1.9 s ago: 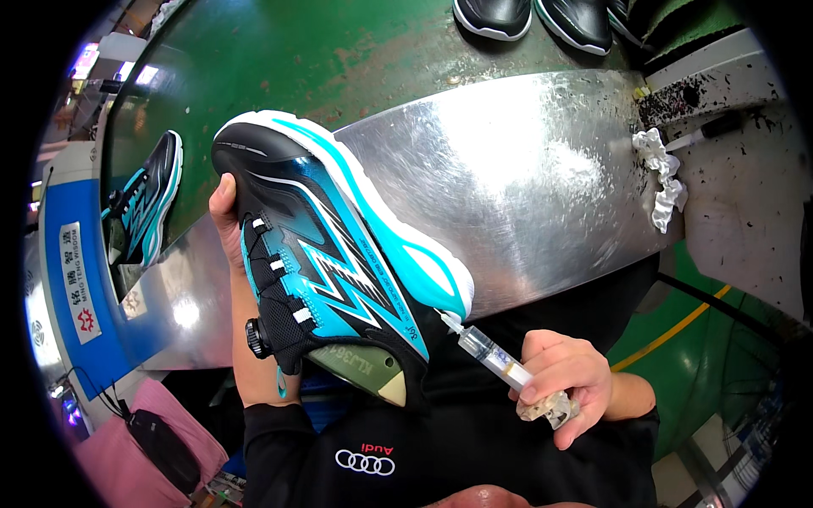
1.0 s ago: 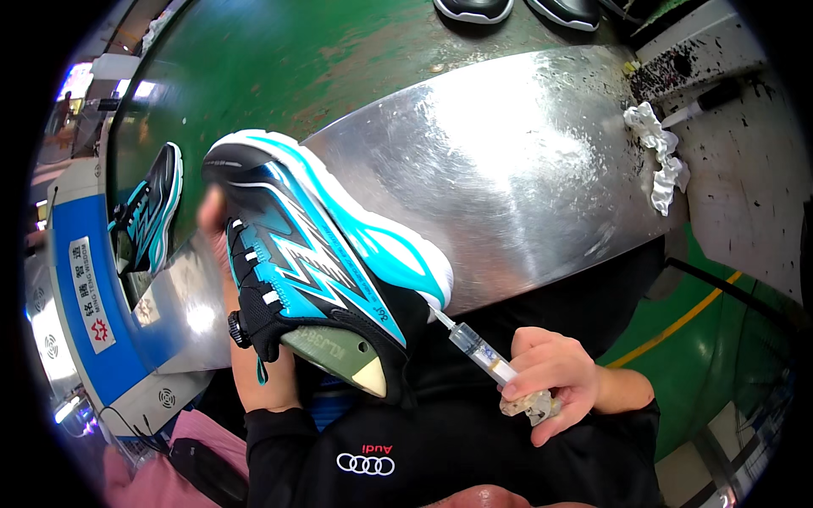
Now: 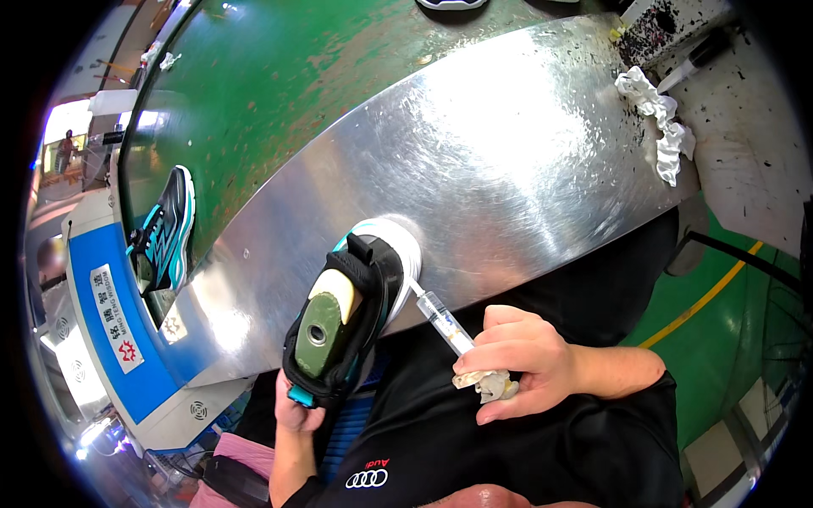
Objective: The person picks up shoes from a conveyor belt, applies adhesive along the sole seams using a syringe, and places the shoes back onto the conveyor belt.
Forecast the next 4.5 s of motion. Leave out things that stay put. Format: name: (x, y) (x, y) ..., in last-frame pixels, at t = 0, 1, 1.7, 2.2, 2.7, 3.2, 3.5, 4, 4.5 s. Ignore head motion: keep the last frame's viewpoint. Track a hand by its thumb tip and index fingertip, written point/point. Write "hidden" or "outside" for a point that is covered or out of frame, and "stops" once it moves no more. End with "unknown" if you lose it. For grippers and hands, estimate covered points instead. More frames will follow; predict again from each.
glue syringe: (450, 329) (540, 418) (596, 394) (579, 376) (575, 373) (575, 360) (654, 262) (574, 137) (574, 132)
black and teal sneaker: (349, 311) (367, 299) (414, 277) (403, 251) (389, 249) (398, 236) (381, 281) (357, 46) outside
left hand: (297, 375)/(306, 346) (432, 385)/(463, 337) (501, 320)/(515, 268) (498, 305)/(530, 254) (493, 307)/(536, 258) (504, 294)/(536, 247) (449, 365)/(484, 303) (374, 140)/(392, 100) (183, 271)/(180, 271)
right hand: (478, 420)/(460, 371) outside/(541, 469) (564, 496)/(580, 457) (546, 431)/(553, 426) (544, 417)/(547, 419) (545, 415)/(552, 410) (582, 350)/(621, 302) (545, 220)/(561, 163) (545, 222)/(560, 165)

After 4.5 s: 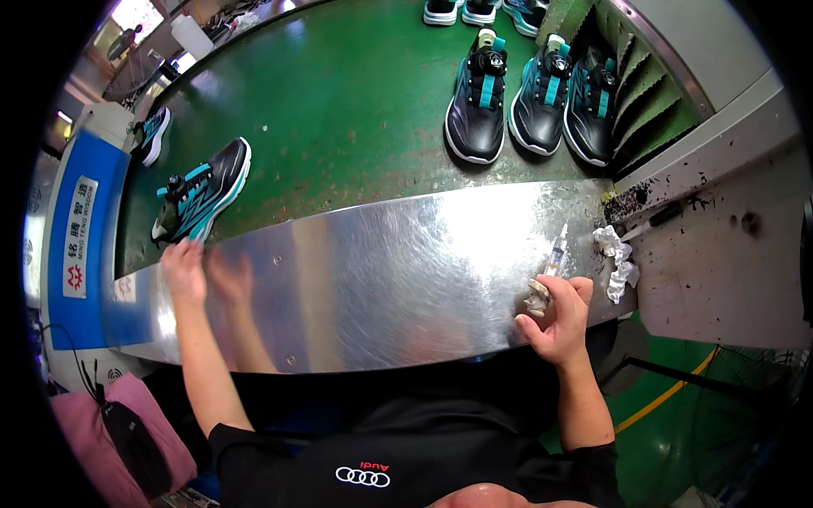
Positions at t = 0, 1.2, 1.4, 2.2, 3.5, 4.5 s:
glue syringe: (555, 260) (570, 276) (564, 287) (539, 311) (414, 336) (453, 334)
black and teal sneaker: (203, 196) (203, 196) (203, 196) (324, 296) (243, 330) (339, 276)
left hand: (184, 243)/(179, 240) (320, 355)/(279, 279) (256, 239)/(259, 216) (303, 256)/(325, 195) (340, 337)/(327, 246) (277, 245)/(321, 196)
right hand: (518, 318)/(540, 280) (541, 321)/(559, 286) (543, 333)/(563, 293) (578, 429)/(554, 324) (579, 465)/(454, 366) (518, 420)/(473, 362)

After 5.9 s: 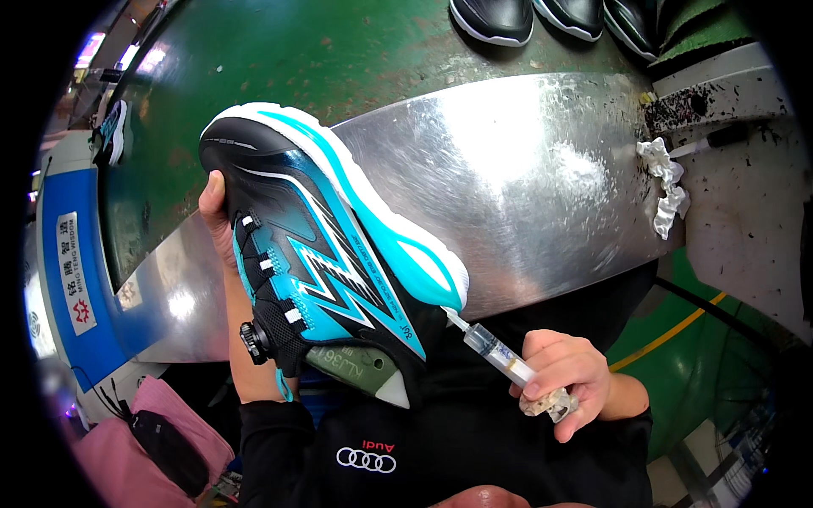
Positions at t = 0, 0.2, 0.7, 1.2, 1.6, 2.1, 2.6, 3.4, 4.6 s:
glue syringe: (502, 357) (499, 353) (479, 330) (454, 331) (457, 341) (464, 393) (543, 441) (577, 411) (563, 387)
black and teal sneaker: (333, 248) (330, 253) (309, 280) (317, 292) (345, 311) (357, 300) (397, 301) (439, 259) (437, 234)
left hand: (205, 176)/(252, 135) (208, 170)/(257, 132) (202, 249)/(227, 226) (224, 338)/(237, 316) (294, 398)/(298, 344) (346, 410)/(369, 350) (421, 394)/(461, 357) (504, 328)/(522, 291) (518, 322)/(550, 281)
right hand: (555, 446)/(521, 393) (550, 441)/(518, 389) (514, 420)/(497, 368) (481, 423)/(467, 368) (476, 431)/(466, 382) (485, 472)/(472, 428) outside/(547, 486) (532, 485)/(556, 459) (529, 426)/(540, 422)

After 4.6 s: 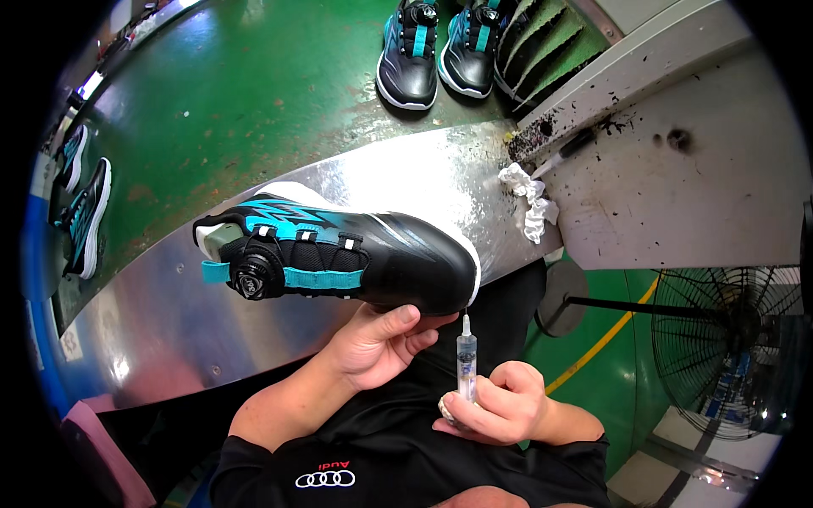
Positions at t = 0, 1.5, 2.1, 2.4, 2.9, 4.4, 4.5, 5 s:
glue syringe: (466, 366) (445, 234) (408, 248) (404, 246) (395, 253) (391, 234) (389, 232) (388, 242)
black and teal sneaker: (340, 254) (371, 58) stops
black and teal sneaker: (86, 218) (86, 218) (93, 219) (92, 203) (102, 141) (112, 128) stops
left hand: (408, 310)/(431, 280) (264, 177)/(266, 174) (85, 259)/(68, 278) (85, 229)/(68, 245) (118, 177)/(97, 174) (192, 226)/(174, 215) (191, 226)/(174, 216) (192, 227)/(177, 222)
right hand: (449, 410)/(454, 397) (425, 278)/(437, 239) (394, 308)/(396, 269) (391, 315)/(392, 271) (387, 312)/(386, 271) (388, 273)/(386, 238) (387, 271)/(385, 235) (389, 275)/(387, 244)

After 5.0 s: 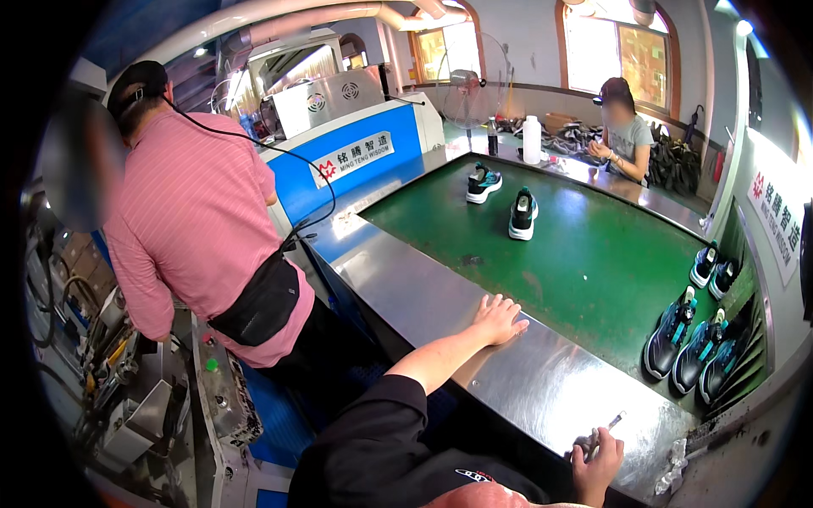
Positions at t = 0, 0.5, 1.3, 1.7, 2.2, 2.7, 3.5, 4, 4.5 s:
glue syringe: (600, 434) (597, 437) (601, 434) (605, 435) (604, 438) (603, 436) (592, 425) (588, 413) (594, 437)
black and pink sneaker: hidden hidden (465, 236) (465, 236) (460, 237) (479, 255) (496, 235) (520, 317) (543, 360)
left hand: (525, 324)/(515, 311) (520, 324)/(511, 306) (513, 339)/(512, 311) (461, 273)/(442, 260) (441, 245)/(431, 231) (467, 259)/(466, 239) (486, 235)/(483, 219) (482, 339)/(485, 300) (538, 308)/(536, 314)
right hand: (579, 452)/(600, 433) (577, 452)/(598, 434) (574, 454)/(595, 435) (573, 459)/(595, 439) (572, 459)/(595, 439) (572, 456)/(594, 436) (561, 451)/(584, 433) (556, 442)/(580, 421) (572, 459)/(593, 439)

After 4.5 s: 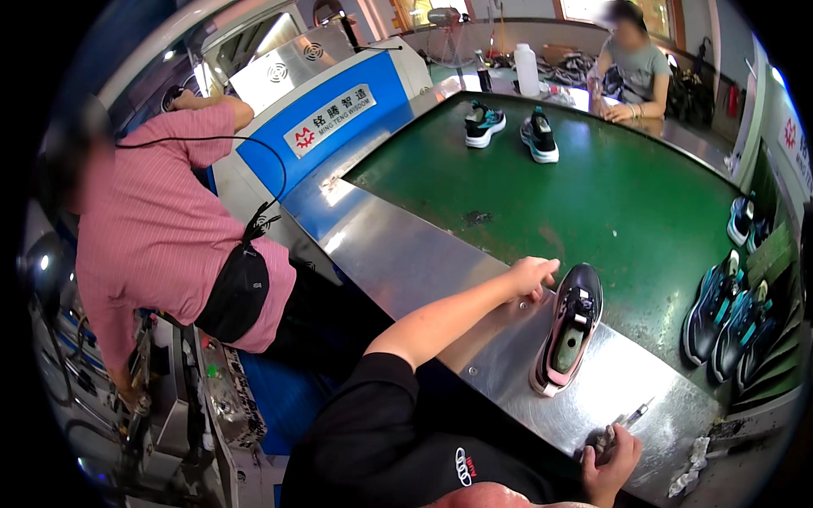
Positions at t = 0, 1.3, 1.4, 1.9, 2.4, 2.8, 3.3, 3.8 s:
glue syringe: (622, 427) (658, 467) (656, 466) (664, 420) (646, 398) (643, 393) (645, 398) (638, 417)
black and pink sneaker: (568, 330) (588, 368) (592, 370) (589, 392) (590, 399) (588, 400) (585, 389) (587, 372)
left hand: (560, 270)/(559, 275) (602, 322)/(617, 314) (597, 323)/(614, 308) (586, 363)/(614, 326) (582, 382)/(616, 340) (582, 381)/(615, 340) (584, 362)/(610, 324) (592, 335)/(620, 336)
right hand: (597, 450)/(621, 430) (641, 485)/(660, 467) (640, 488)/(659, 465) (684, 503)/(674, 437) (694, 473)/(659, 414) (685, 468)/(657, 408) (669, 475)/(655, 416) (649, 480)/(640, 432)

